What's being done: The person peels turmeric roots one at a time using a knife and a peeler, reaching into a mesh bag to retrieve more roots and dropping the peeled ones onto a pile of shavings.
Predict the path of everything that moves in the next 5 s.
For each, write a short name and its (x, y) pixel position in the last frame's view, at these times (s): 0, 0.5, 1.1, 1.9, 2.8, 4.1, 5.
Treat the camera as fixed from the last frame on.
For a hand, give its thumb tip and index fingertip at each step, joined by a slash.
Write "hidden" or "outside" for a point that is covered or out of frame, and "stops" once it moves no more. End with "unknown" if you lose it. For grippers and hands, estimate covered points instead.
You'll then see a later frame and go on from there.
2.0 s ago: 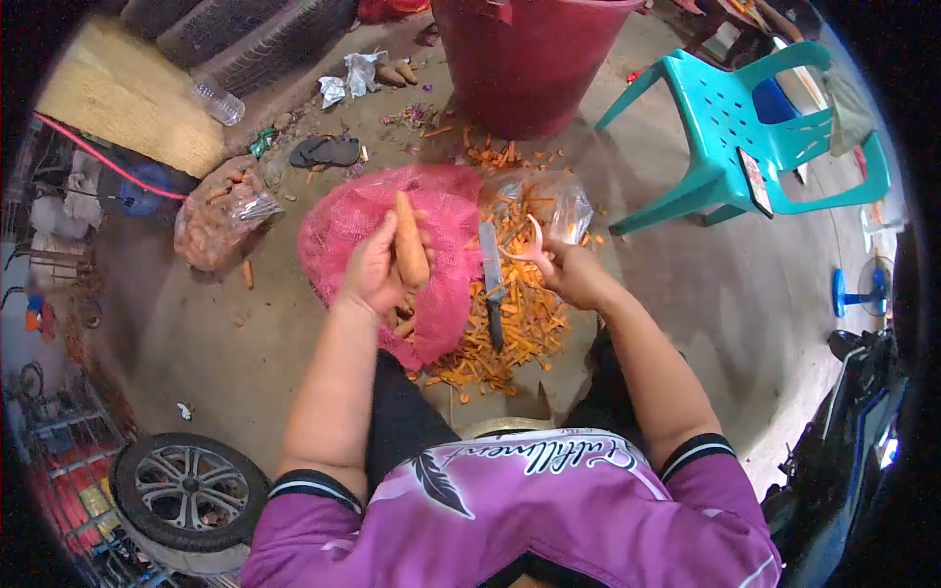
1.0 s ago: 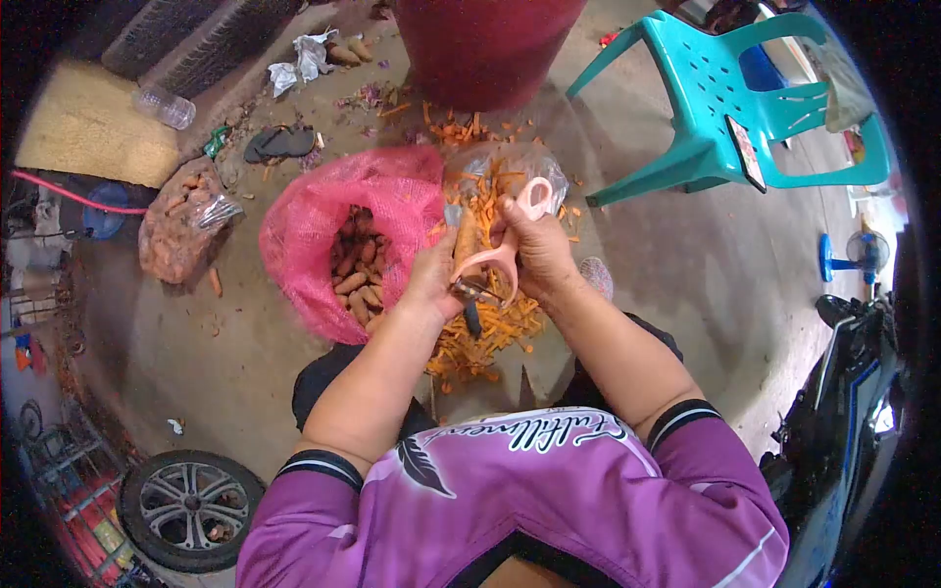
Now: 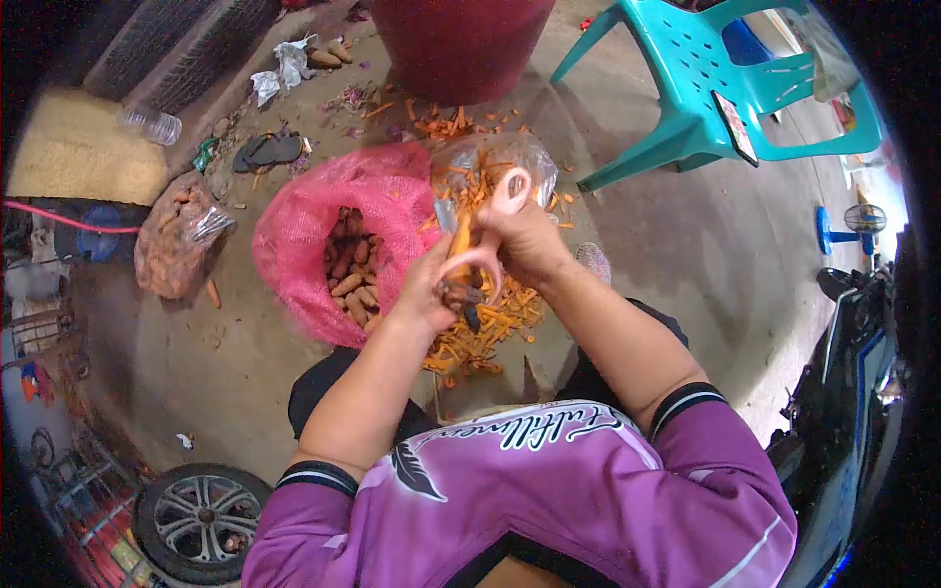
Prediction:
pink Y-shaped peeler: (488, 243) (504, 215) (549, 180) (505, 221) (490, 252) (544, 187) (487, 261)
tapered orange root: (459, 256) (452, 265) (468, 268) (456, 266) (464, 271) (469, 277) (460, 278)
left hand: (445, 224)/(477, 233) (444, 233)/(471, 246) (459, 240)/(487, 257) (444, 233)/(471, 249) (458, 244)/(479, 255) (465, 245)/(495, 258) (455, 240)/(477, 244)
right hand: (478, 206)/(482, 207) (504, 174)/(506, 176) (557, 146)/(557, 157) (496, 189)/(503, 190) (475, 224)/(479, 220) (540, 160)/(543, 167) (467, 248)/(473, 238)

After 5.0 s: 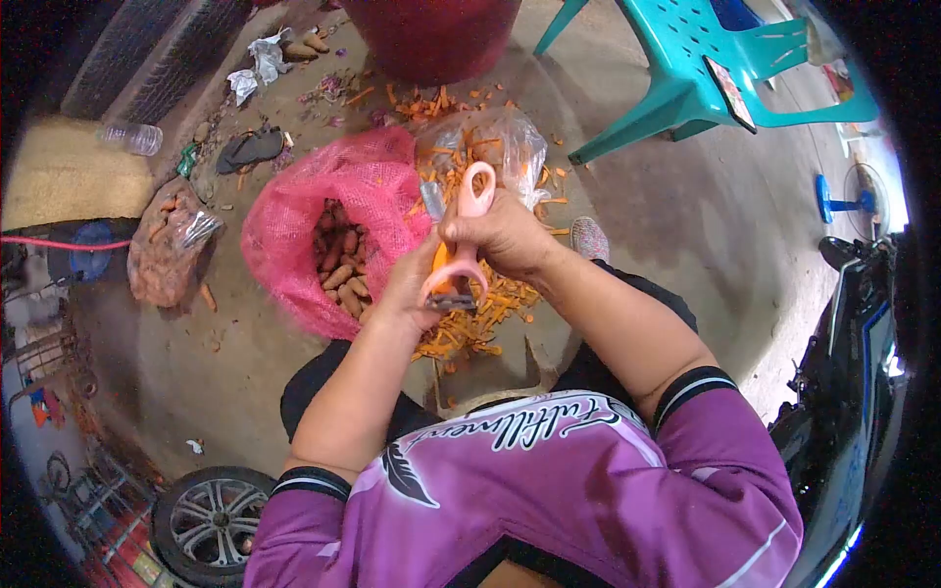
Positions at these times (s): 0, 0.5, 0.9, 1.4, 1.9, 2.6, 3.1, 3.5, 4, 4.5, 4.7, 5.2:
pink Y-shaped peeler: (466, 247) (467, 243) (476, 238) (471, 244) (481, 220) (474, 240) (500, 190) (503, 182) (516, 170) (503, 183) (480, 197) (480, 197)
tapered orange root: (443, 266) (445, 266) (449, 262) (442, 259) (440, 260) (447, 269) (454, 270) (459, 260) (454, 248) (394, 255) (365, 276) (353, 296)
left hand: (434, 226)/(459, 228) (441, 225)/(464, 223) (441, 227)/(464, 233) (434, 229)/(459, 234) (428, 223)/(452, 231) (440, 229)/(462, 237) (450, 238)/(469, 248) (474, 254)/(472, 240) (461, 262)/(451, 239) (406, 252)/(398, 239) (360, 265)/(374, 257) (344, 274)/(361, 261)
right hand: (443, 235)/(450, 224) (448, 216)/(452, 211) (459, 204)/(465, 198) (450, 220)/(456, 204) (465, 187)/(473, 185) (455, 214)/(461, 205) (493, 151)/(497, 153) (499, 141)/(504, 145) (507, 137)/(516, 143) (505, 161)/(505, 172) (444, 237)/(459, 242) (454, 252)/(455, 248)

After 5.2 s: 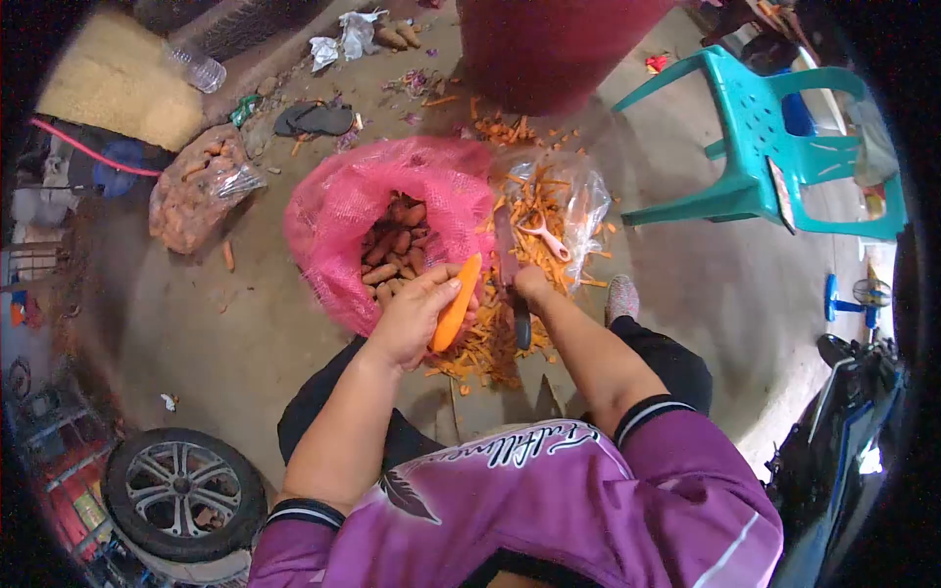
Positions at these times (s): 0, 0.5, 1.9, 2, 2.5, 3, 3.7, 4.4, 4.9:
large knife with black handle: (510, 275) (569, 268) (525, 263) (520, 266) (578, 249) (559, 255) (538, 284) (561, 262) (539, 275)
tapered orange root: (456, 303) (530, 337) (509, 285) (505, 286) (555, 252) (564, 294) (563, 338) hidden hidden
left hand: (456, 279)/(471, 271) (553, 319)/(566, 309) (507, 244)/(523, 243) (501, 243)/(518, 243) (552, 245)/(538, 221) (582, 312)/(571, 291) (573, 318)/(570, 351) unknown
right hand: (511, 281)/(512, 277) (571, 334)/(576, 289) (527, 312)/(563, 268) (522, 314)/(557, 279) (596, 236)/(576, 259) (581, 302)/(578, 292) (577, 332)/(572, 324) (582, 259)/(575, 262) (544, 280)/(557, 282)

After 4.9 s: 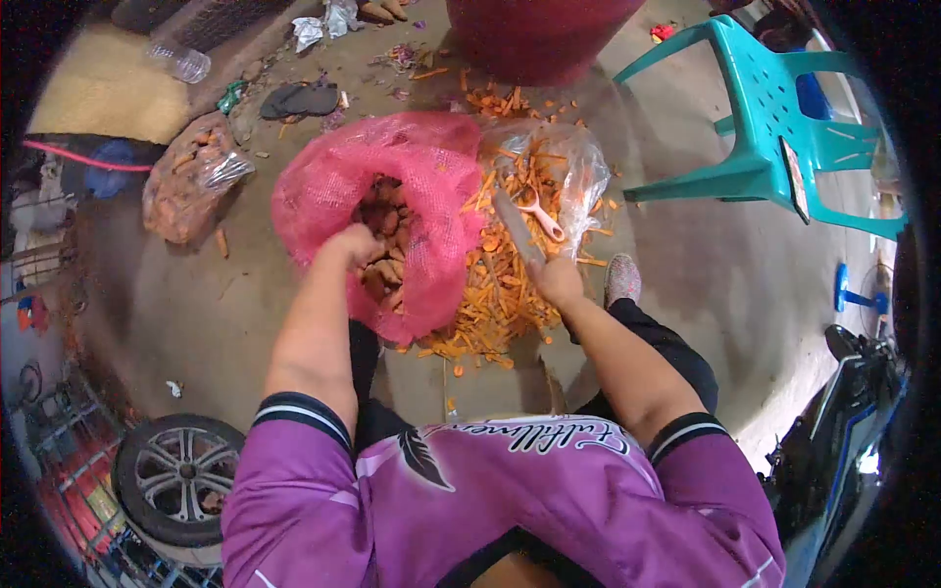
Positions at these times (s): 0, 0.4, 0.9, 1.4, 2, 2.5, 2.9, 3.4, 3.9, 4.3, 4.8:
pink Y-shaped peeler: (537, 213) (534, 206) (543, 195) (599, 229) (530, 251) (526, 254) (569, 214) (533, 261) (550, 254) (606, 186) (596, 192)
large knife with black handle: (531, 256) (492, 247) stops
tapered orange root: hidden hidden (382, 236) (416, 278) (493, 239) (499, 270) (493, 263) (503, 269) (500, 261) (509, 268) (513, 277)
left hand: (382, 251)/(372, 256) (393, 259)/(385, 259) (388, 249)/(392, 238) (403, 245)/(428, 237) (478, 211)/(509, 216) (498, 227)/(522, 232) (493, 230)/(526, 237) (502, 232)/(527, 245) (495, 233)/(516, 239) (505, 239)/(536, 254) (508, 244)/(533, 261)
right hand: (532, 264)/(547, 266) (537, 226)/(545, 214) (536, 215)/(540, 196) (608, 244)/(602, 218) (543, 221)/(546, 216) (533, 223)/(538, 221) (587, 186)/(585, 187) (540, 232)/(535, 232) (563, 227)/(557, 225) (620, 169)/(616, 175) (609, 175)/(606, 178)

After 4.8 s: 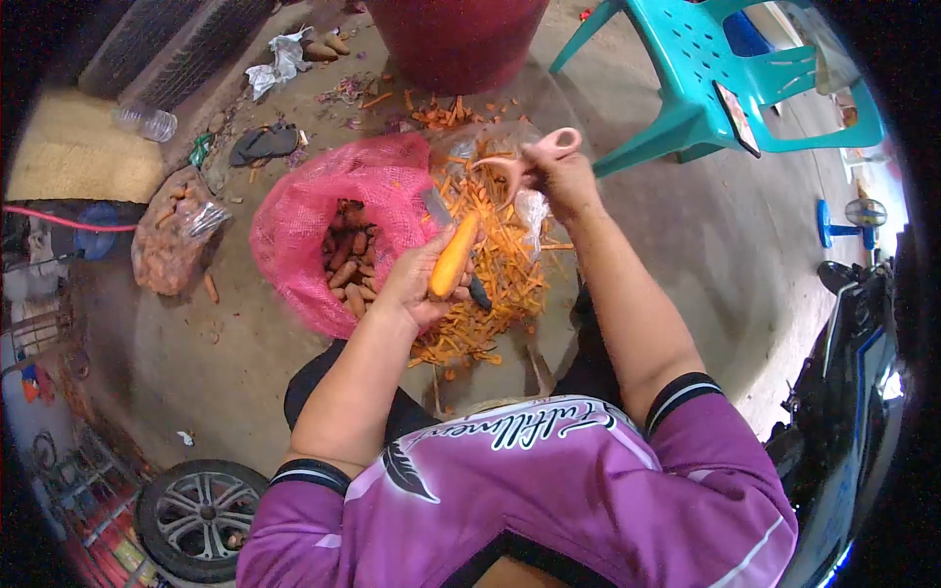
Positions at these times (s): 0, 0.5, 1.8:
pink Y-shaped peeler: (519, 168) (475, 229) (524, 174)
right hand: (525, 148)/(526, 153) (477, 206)/(477, 206) (528, 156)/(533, 159)

